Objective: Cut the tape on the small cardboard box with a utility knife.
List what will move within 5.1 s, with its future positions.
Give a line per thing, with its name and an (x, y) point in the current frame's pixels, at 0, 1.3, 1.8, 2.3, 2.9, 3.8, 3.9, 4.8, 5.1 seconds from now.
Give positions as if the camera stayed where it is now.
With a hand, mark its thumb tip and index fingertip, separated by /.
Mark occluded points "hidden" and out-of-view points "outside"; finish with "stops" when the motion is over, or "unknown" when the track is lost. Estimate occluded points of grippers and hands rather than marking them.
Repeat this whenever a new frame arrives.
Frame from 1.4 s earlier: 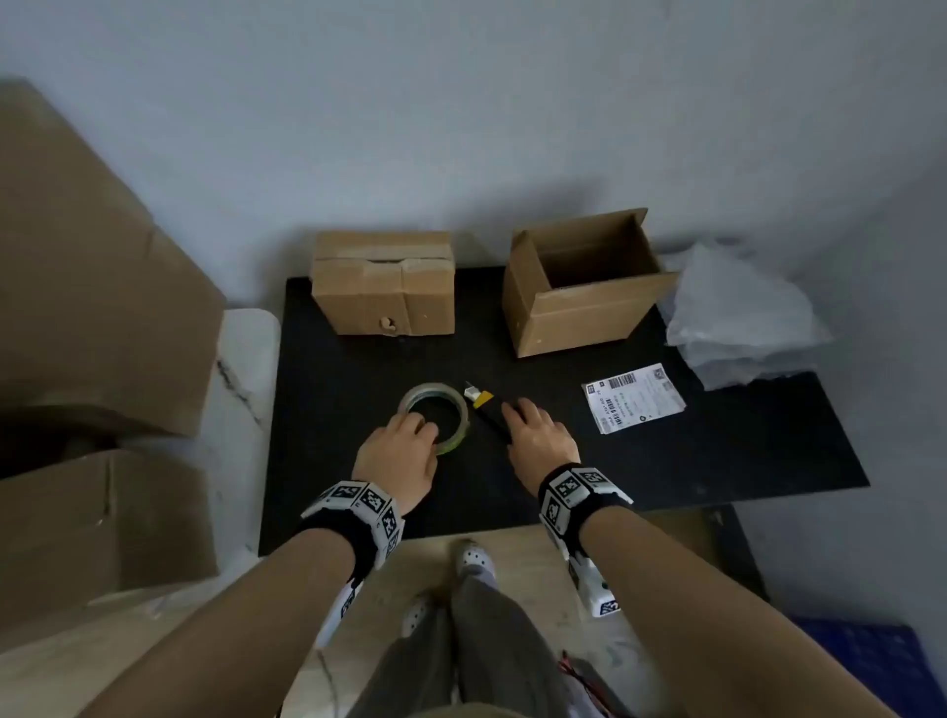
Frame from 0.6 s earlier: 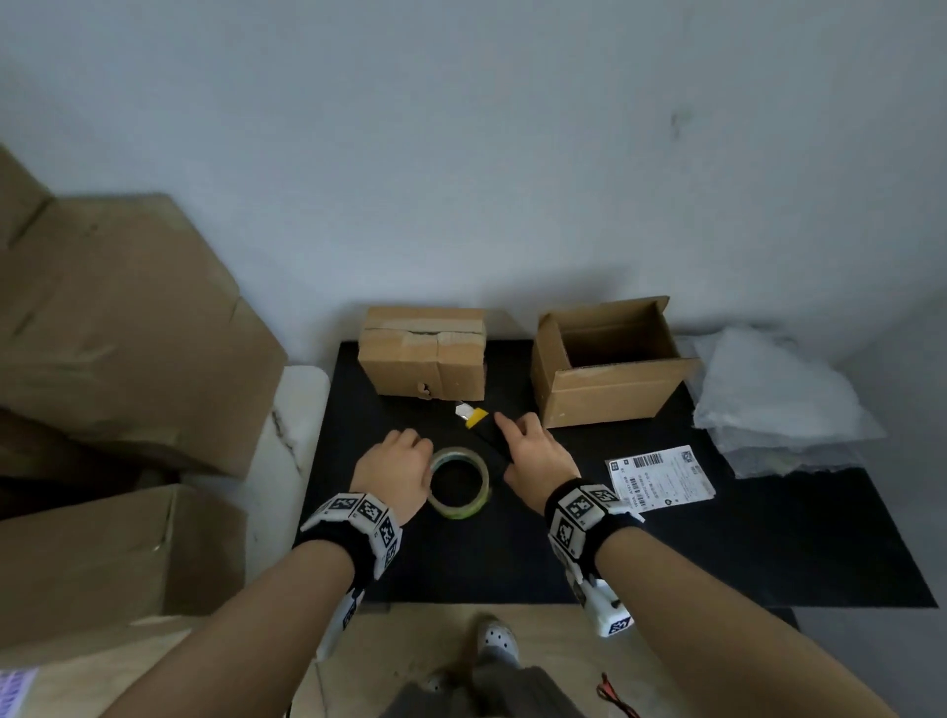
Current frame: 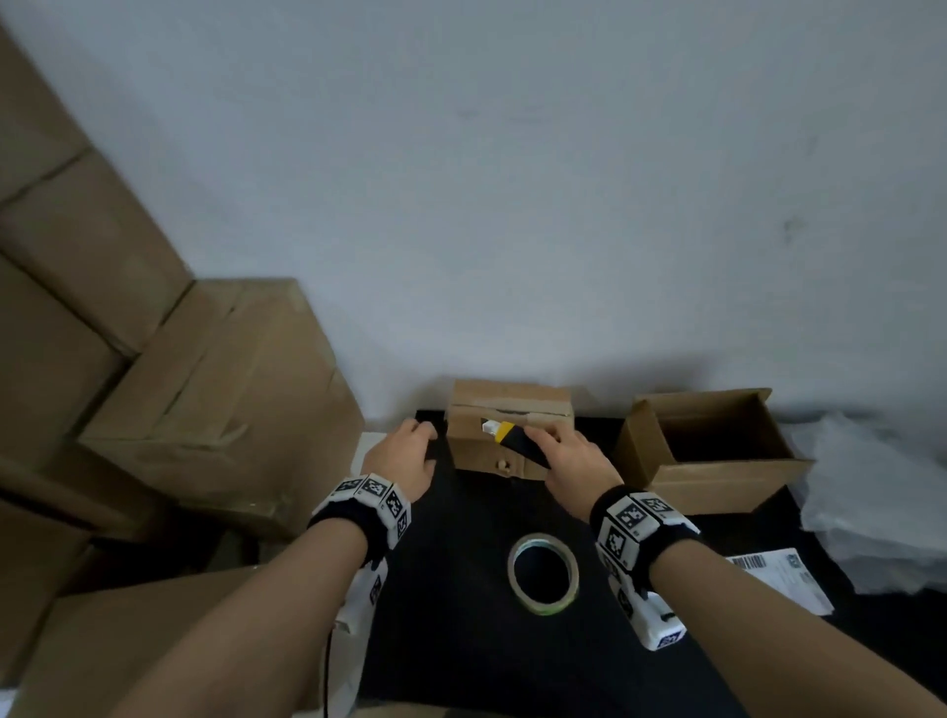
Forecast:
yellow and black utility knife: (518, 441) (512, 429) (489, 443) (484, 462) (486, 467) (509, 469) (511, 470) (558, 466) (574, 465)
small taped cardboard box: (509, 425) (510, 421) (507, 437) (509, 438) (511, 445) (520, 445) (522, 446) (499, 439) (492, 439)
left hand: (433, 456)/(435, 432) (478, 451)/(455, 375) (462, 473)/(463, 394) (478, 485)/(454, 403) (475, 490)/(459, 412) (480, 489)/(469, 413) (479, 489)/(468, 413) (454, 477)/(454, 410) (446, 478)/(447, 407)
right hand: (548, 467)/(526, 420) (536, 463)/(520, 419) (506, 463)/(493, 430) (497, 484)/(486, 450) (498, 484)/(487, 455) (522, 488)/(513, 461) (527, 488)/(518, 460) (572, 488)/(561, 454) (587, 486)/(578, 451)

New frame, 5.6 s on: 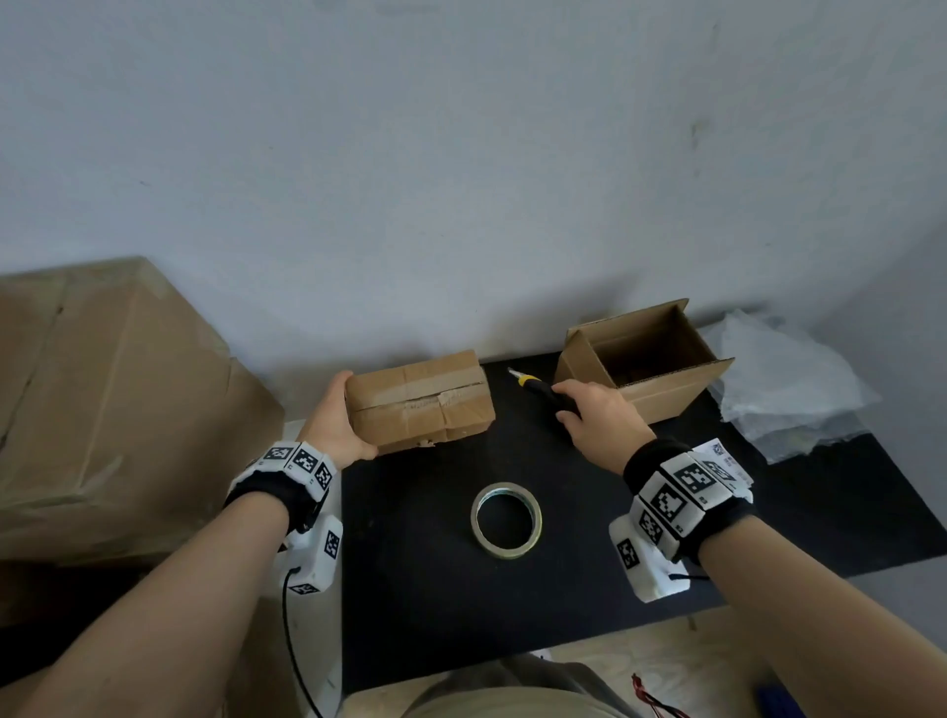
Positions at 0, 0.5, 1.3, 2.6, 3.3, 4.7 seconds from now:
yellow and black utility knife: (543, 392) (540, 425) (535, 422) (561, 449) (543, 441) (550, 452)
small taped cardboard box: (420, 401) (425, 404) (426, 408) (425, 413) (432, 413) (429, 432)
left hand: (379, 456)/(358, 378) (402, 442)/(356, 367) (436, 434)/(419, 369) (434, 428)/(410, 370) (431, 427)/(405, 396) (424, 476)/(464, 397)
right hand: (556, 413)/(550, 383) (545, 417)/(540, 404) (539, 429)/(533, 390) (569, 453)/(555, 413) (548, 446)/(543, 406) (553, 459)/(553, 418)

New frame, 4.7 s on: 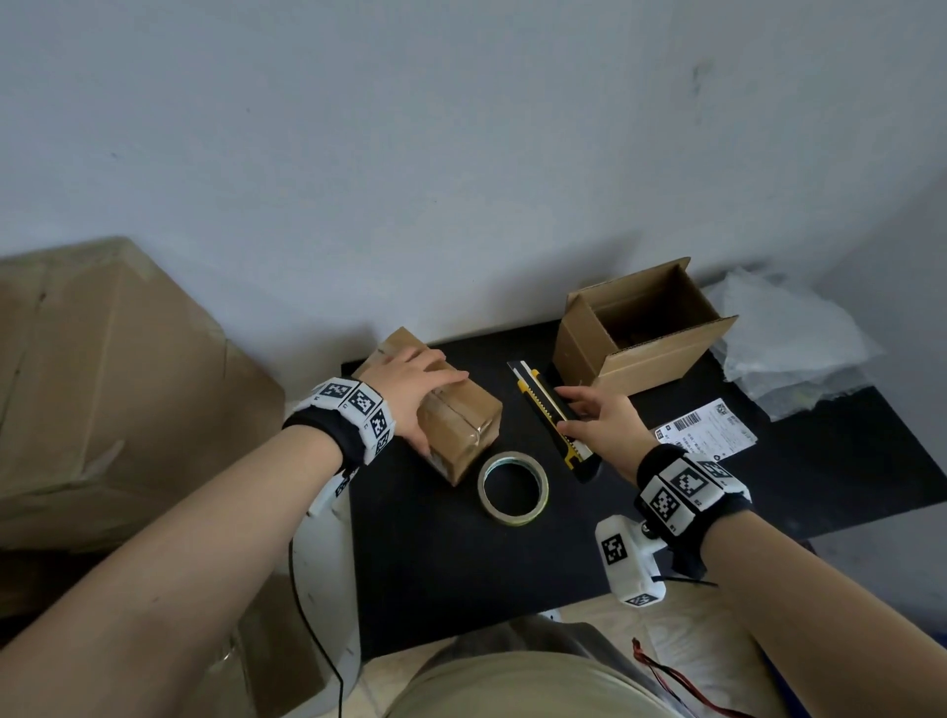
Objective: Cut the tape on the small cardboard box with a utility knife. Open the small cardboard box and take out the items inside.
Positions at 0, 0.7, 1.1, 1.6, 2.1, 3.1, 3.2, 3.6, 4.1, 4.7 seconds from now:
yellow and black utility knife: (555, 419) (532, 415) (524, 407) (525, 418) (544, 433) (559, 471) (560, 470) (551, 473) (533, 477) (533, 477)
small taped cardboard box: (432, 406) (410, 399) stops
left hand: (430, 448)/(465, 369) (424, 428)/(413, 348) (428, 429)/(409, 351) (428, 426)/(410, 349) (430, 421)/(409, 347) (408, 424)/(418, 388) (403, 429)/(412, 392) (383, 444)/(396, 406) (383, 440)/(400, 400) (376, 444)/(401, 405)
right hand: (558, 426)/(556, 385) (540, 426)/(528, 386) (533, 415)/(521, 378) (536, 422)/(517, 385) (551, 435)/(529, 400) (561, 472)/(558, 444) (559, 464)/(556, 440) (472, 408)/(454, 372) (467, 411)/(443, 381) (449, 362)/(450, 337)

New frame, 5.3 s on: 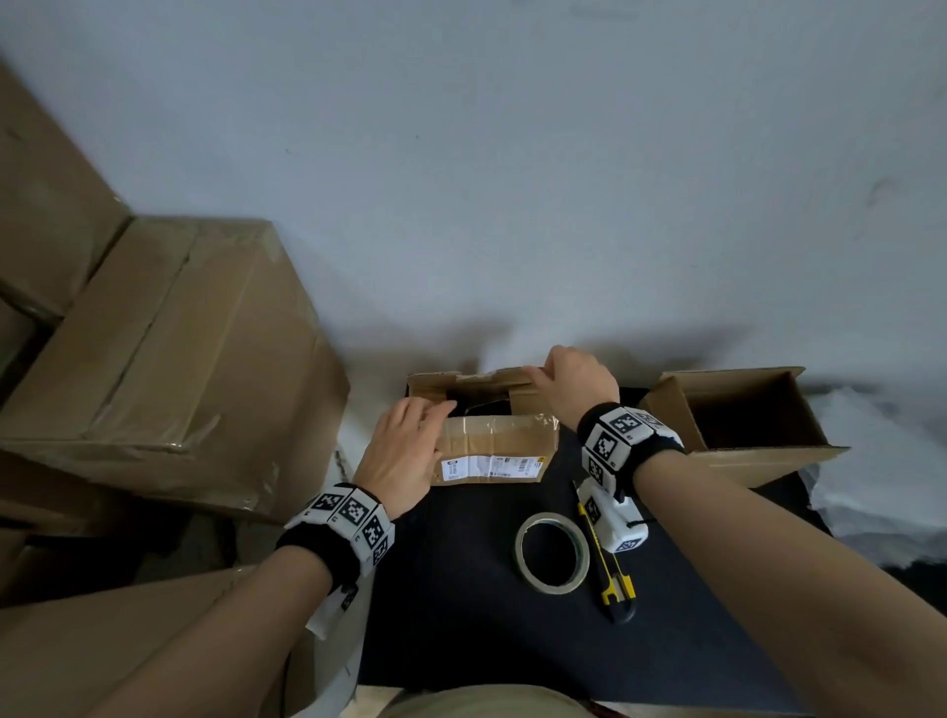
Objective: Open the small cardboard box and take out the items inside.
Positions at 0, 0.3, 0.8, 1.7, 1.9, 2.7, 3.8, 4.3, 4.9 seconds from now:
small taped cardboard box: (484, 429) (479, 427) (475, 432) (476, 439) (474, 439) (482, 441) (440, 422) stops
clear glass mug: hidden (478, 430) (478, 430) (478, 430) (468, 436) (474, 406) (662, 405) (789, 410) (776, 425)
left hand: (437, 456)/(453, 408) (425, 472)/(448, 450) (453, 447)/(457, 426) (462, 481)/(435, 425) (463, 481)/(436, 425) (468, 444)/(437, 361) (630, 416)/(614, 365) (748, 415)/(724, 376) (709, 433)/(704, 428)
right hand: (528, 362)/(552, 375) (529, 417)/(532, 378) (523, 449)/(519, 396) (480, 427)/(468, 403) (486, 424)/(479, 409) (483, 362)/(468, 355) (665, 448)/(685, 349) (805, 444)/(795, 377) (798, 449)/(785, 387)

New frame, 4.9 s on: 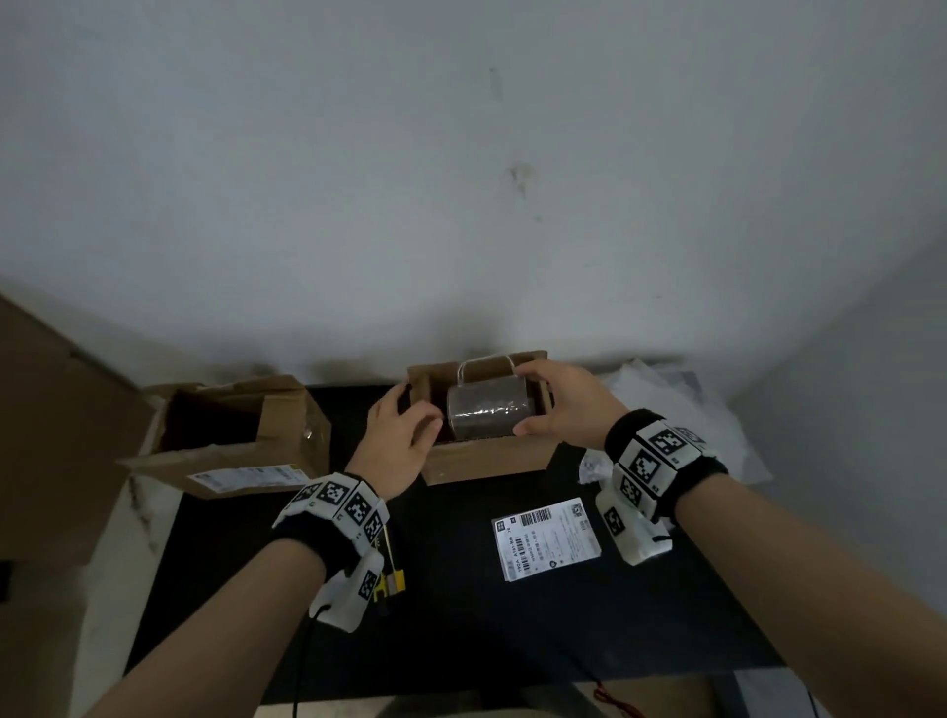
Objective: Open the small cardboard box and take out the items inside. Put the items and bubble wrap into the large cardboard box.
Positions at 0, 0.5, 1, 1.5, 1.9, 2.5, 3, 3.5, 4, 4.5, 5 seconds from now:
clear glass mug: (490, 407) (490, 426) (479, 432) (486, 437) (498, 429) stops
bubble wrap sheet: (684, 412) (684, 412) (684, 412) (684, 412) (684, 412) (684, 412) (684, 412) (660, 420) (703, 405) (644, 353) (554, 354)
left hand: (439, 421)/(444, 416) (454, 477)/(410, 407) (455, 485)/(403, 405) (453, 475)/(403, 401) (449, 452)/(438, 409) (608, 437)/(617, 419) (646, 465)/(654, 434) (652, 462)/(652, 444) (696, 383)/(683, 378) (663, 308)/(636, 312) (517, 344)/(514, 307)
right hand: (513, 428)/(514, 369) (506, 446)/(502, 391) (499, 441)/(494, 409) (512, 435)/(498, 414) (525, 424)/(516, 400) (646, 444)/(646, 425) (689, 480)/(687, 447) (697, 458)/(689, 459) (740, 376)/(735, 378) (677, 347)/(681, 336) (609, 349)/(592, 314)

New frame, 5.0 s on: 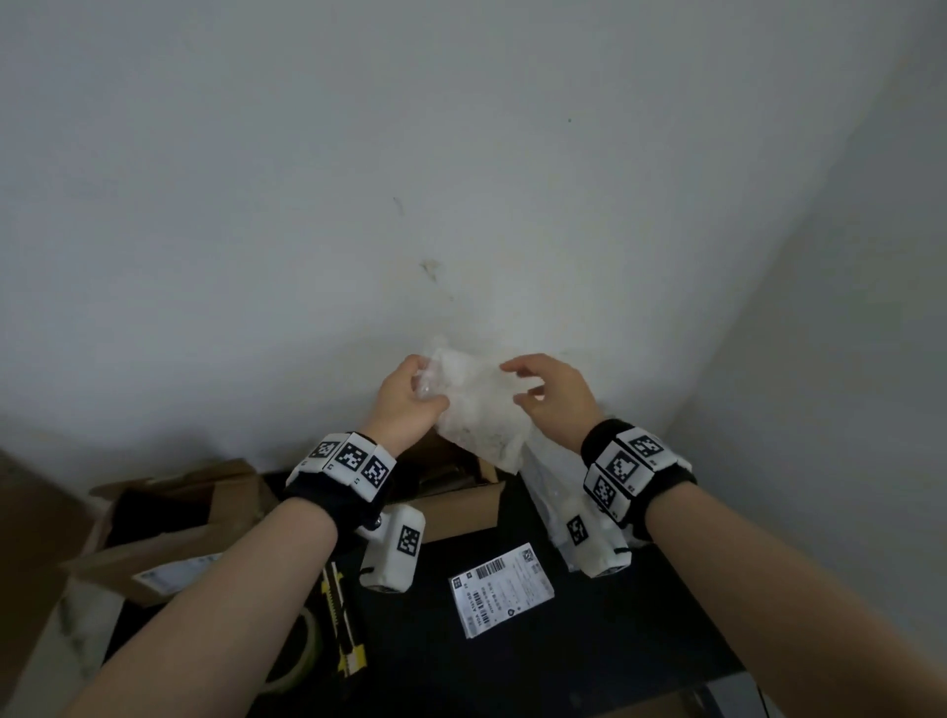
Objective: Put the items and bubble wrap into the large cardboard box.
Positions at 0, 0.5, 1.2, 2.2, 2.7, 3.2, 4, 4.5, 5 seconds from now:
bubble wrap sheet: (476, 404) (428, 419) (403, 427) (392, 481) (387, 494) (393, 487) stops
left hand: (443, 399)/(438, 369) (389, 409)/(387, 392) (396, 452)/(402, 431) (389, 529)/(355, 479) (392, 543)/(349, 481) (395, 544)/(353, 480) (420, 466)/(416, 437) (584, 440)/(584, 425) (587, 498)/(587, 473)
right hand: (519, 394)/(501, 367) (456, 411)/(471, 408) (400, 425)/(405, 402) (404, 479)/(406, 469) (407, 506)/(397, 508) (456, 496)/(464, 479) (453, 460)/(454, 445) (602, 448)/(601, 432) (630, 469)/(628, 446)

